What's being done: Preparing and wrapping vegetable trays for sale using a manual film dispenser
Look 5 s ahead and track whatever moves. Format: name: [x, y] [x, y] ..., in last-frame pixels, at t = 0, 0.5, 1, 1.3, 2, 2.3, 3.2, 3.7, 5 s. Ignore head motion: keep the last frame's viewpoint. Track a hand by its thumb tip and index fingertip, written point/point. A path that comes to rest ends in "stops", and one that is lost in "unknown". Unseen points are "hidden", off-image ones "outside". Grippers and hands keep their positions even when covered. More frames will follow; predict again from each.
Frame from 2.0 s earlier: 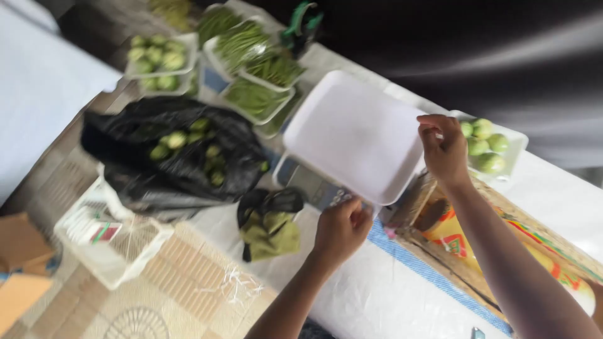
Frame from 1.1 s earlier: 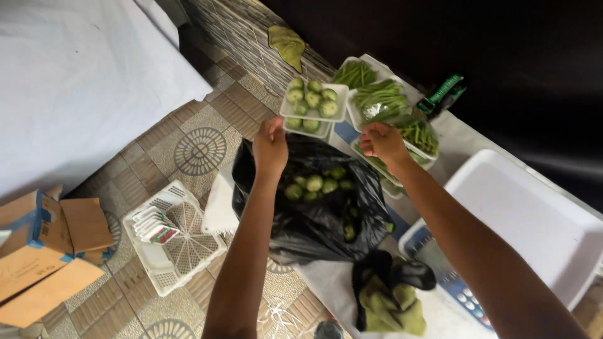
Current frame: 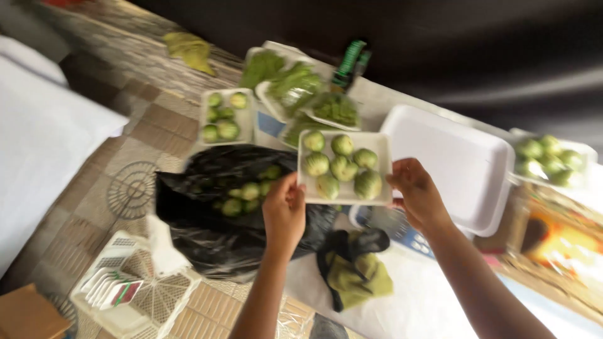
white foam tray of round green eggplants: [344, 168] [517, 336] outside outside outside stops
left hand: [301, 188]/[297, 175] [473, 320]/[475, 308] [512, 308]/[520, 302] [522, 332]/[521, 324] outside outside outside outside/[537, 331] [548, 326]/[557, 311]
right hand: [388, 176]/[391, 171] outside outside outside outside outside outside outside outside

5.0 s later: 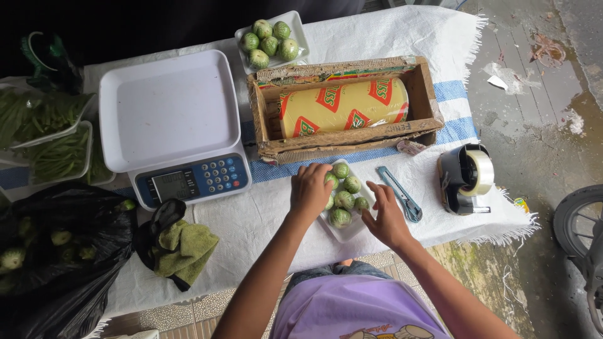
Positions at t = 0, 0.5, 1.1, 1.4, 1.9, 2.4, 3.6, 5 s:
left hand: [331, 184]/[331, 169] [341, 175]/[341, 166] [340, 172]/[343, 169] [338, 176]/[345, 161] [327, 207]/[324, 193] [331, 213]/[328, 204] [274, 120]/[271, 116] [333, 201]/[331, 191]
right hand: [364, 212]/[369, 183] [362, 216]/[364, 192] [360, 214]/[362, 194] [361, 217]/[363, 192] [360, 217]/[361, 198] [357, 221]/[363, 202] [405, 96]/[404, 100] [368, 221]/[367, 204]

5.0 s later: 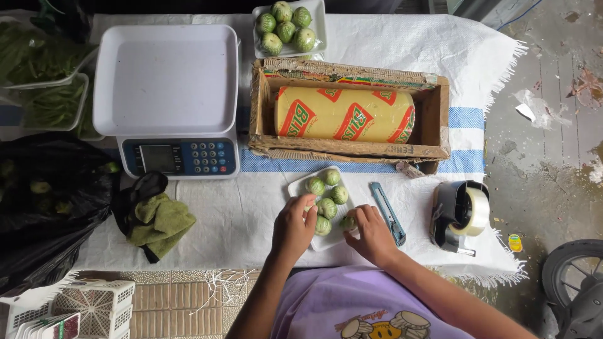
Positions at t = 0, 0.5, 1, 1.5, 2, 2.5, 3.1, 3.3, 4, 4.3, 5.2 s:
yellow roll of cling film: [345, 115] [345, 115] [345, 115] [345, 114] [343, 113] [341, 115] [339, 114] [338, 114] [343, 111] [344, 111] [300, 128]
left hand: [314, 209]/[314, 198] [307, 216]/[307, 206] [302, 199]/[306, 187] [354, 131]/[356, 127] [376, 122]/[381, 111] [393, 123]/[392, 115] [404, 102]/[400, 102] [397, 105]/[393, 90] [310, 112]/[302, 113] [303, 96]/[294, 100] [446, 183]/[460, 101]
right hand: [347, 234]/[350, 217] [345, 229]/[346, 210] [376, 192]/[378, 185] [390, 130]/[396, 115] [418, 97]/[419, 95] [443, 104]/[440, 103] [399, 111]/[402, 85] [397, 94]/[394, 96] [403, 76]/[401, 80] [410, 78]/[407, 82] [481, 124]/[486, 115]

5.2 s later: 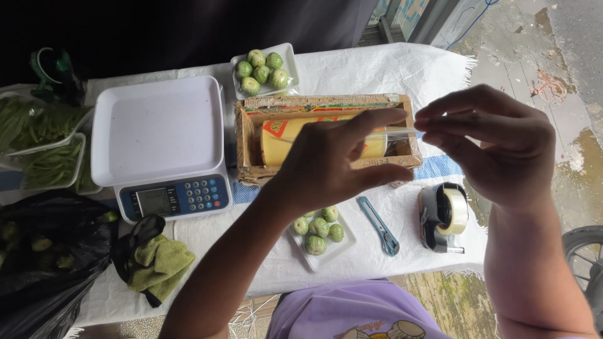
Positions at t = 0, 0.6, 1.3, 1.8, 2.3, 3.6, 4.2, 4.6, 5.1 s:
white foam tray of round green eggplants: [318, 231] [318, 231] [321, 231] [341, 214] [339, 206] [345, 202] [350, 200] [354, 205] [335, 157]
yellow roll of cling film: [320, 140] [320, 140] [320, 140] [320, 140] [320, 140] [320, 140] [320, 140] [283, 142] [328, 140]
left hand: [405, 183]/[403, 117] [399, 150]/[402, 146] [391, 150]/[394, 145] [406, 144]/[400, 147] [422, 143]/[399, 157] [416, 151]/[404, 159] [438, 129]/[424, 140] [488, 123]/[442, 139] [428, 327]/[416, 328]
right hand: [423, 132]/[424, 125] [349, 226]/[349, 218] [345, 223]/[342, 225] [369, 211]/[366, 205] [358, 196]/[359, 180] [361, 187]/[361, 182] [365, 179]/[363, 174] [367, 183]/[363, 179] [346, 194]/[358, 164]

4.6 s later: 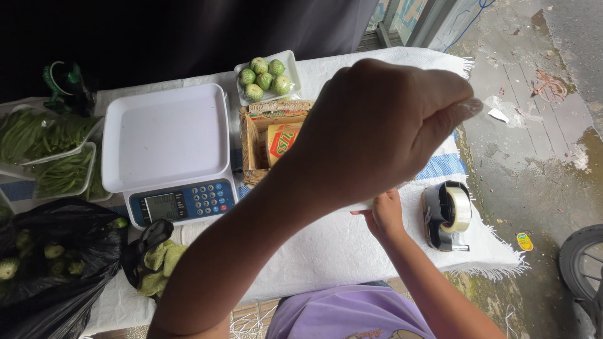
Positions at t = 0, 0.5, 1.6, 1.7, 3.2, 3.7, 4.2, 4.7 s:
white foam tray of round green eggplants: [356, 203] [336, 156] [333, 159] [334, 158] [337, 170] stops
yellow roll of cling film: [285, 142] [330, 144] stops
left hand: [474, 109]/[434, 128] [431, 315]/[419, 316] [334, 189]/[335, 174] [333, 188]/[335, 172] [310, 179]/[323, 181] [305, 143]/[321, 149] [308, 152]/[316, 151] [304, 165]/[309, 165]
right hand: [368, 181]/[364, 177] [348, 192]/[359, 162] [363, 172]/[358, 167] [362, 172]/[357, 165] [371, 186]/[363, 175] [375, 191]/[367, 182] [367, 182]/[358, 173] [356, 165]/[346, 172]

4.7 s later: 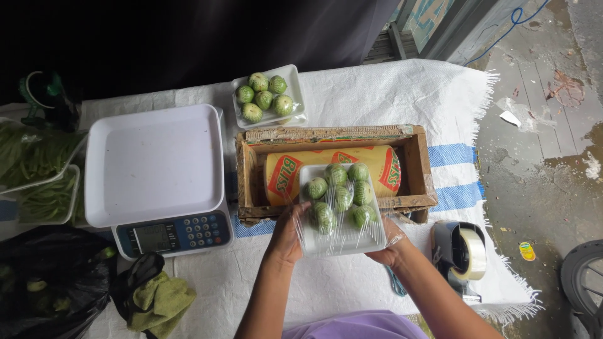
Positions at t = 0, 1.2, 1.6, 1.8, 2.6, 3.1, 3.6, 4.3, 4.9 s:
white foam tray of round green eggplants: [340, 209] [341, 204] [342, 218] [344, 242] [342, 270] [342, 276] [342, 289] stops
blue utility knife: [395, 280] [395, 280] [395, 280] [398, 279] [408, 275] [413, 273] [368, 234] [358, 202] [404, 201]
left hand: [304, 204]/[310, 203] [289, 179]/[316, 184] [298, 206]/[304, 205] [301, 234]/[317, 223] [306, 264]/[311, 242] [305, 270]/[314, 248] [303, 282]/[315, 254] [300, 281]/[312, 258] [300, 283]/[308, 260]
right hand: [361, 203]/[350, 207] [380, 182]/[369, 190] [379, 200]/[364, 200] [382, 228]/[364, 221] [398, 269]/[369, 243] [416, 284]/[409, 278] [390, 245]/[392, 248] [382, 208]/[373, 194] [422, 206]/[416, 191]

